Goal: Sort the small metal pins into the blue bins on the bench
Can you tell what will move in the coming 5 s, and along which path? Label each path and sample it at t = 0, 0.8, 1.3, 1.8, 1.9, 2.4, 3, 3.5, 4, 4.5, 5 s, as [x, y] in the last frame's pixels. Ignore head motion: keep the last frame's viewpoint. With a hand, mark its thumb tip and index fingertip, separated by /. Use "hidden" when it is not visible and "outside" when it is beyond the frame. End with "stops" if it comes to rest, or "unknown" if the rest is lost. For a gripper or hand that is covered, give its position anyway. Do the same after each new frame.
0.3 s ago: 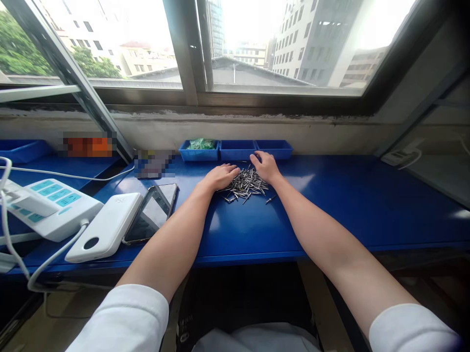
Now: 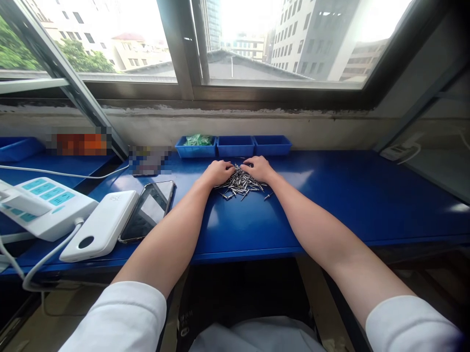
left hand: [235, 168]/[236, 170] [232, 159]/[234, 161] [239, 159]/[238, 159] [235, 159]/[232, 160] [237, 161]/[234, 162] [238, 159]/[236, 160] [229, 159]/[225, 154] [226, 161]/[228, 160] [239, 169]/[234, 165] [239, 169]/[239, 168] [238, 166]/[240, 167]
right hand: [240, 166]/[242, 165] [239, 164]/[239, 162] [240, 158]/[239, 167] [239, 155]/[241, 166] [239, 155]/[240, 160] [239, 161]/[234, 155] [262, 153]/[273, 139] [261, 155]/[271, 143] [242, 164]/[246, 156] [240, 168]/[241, 167] [240, 167]/[240, 166]

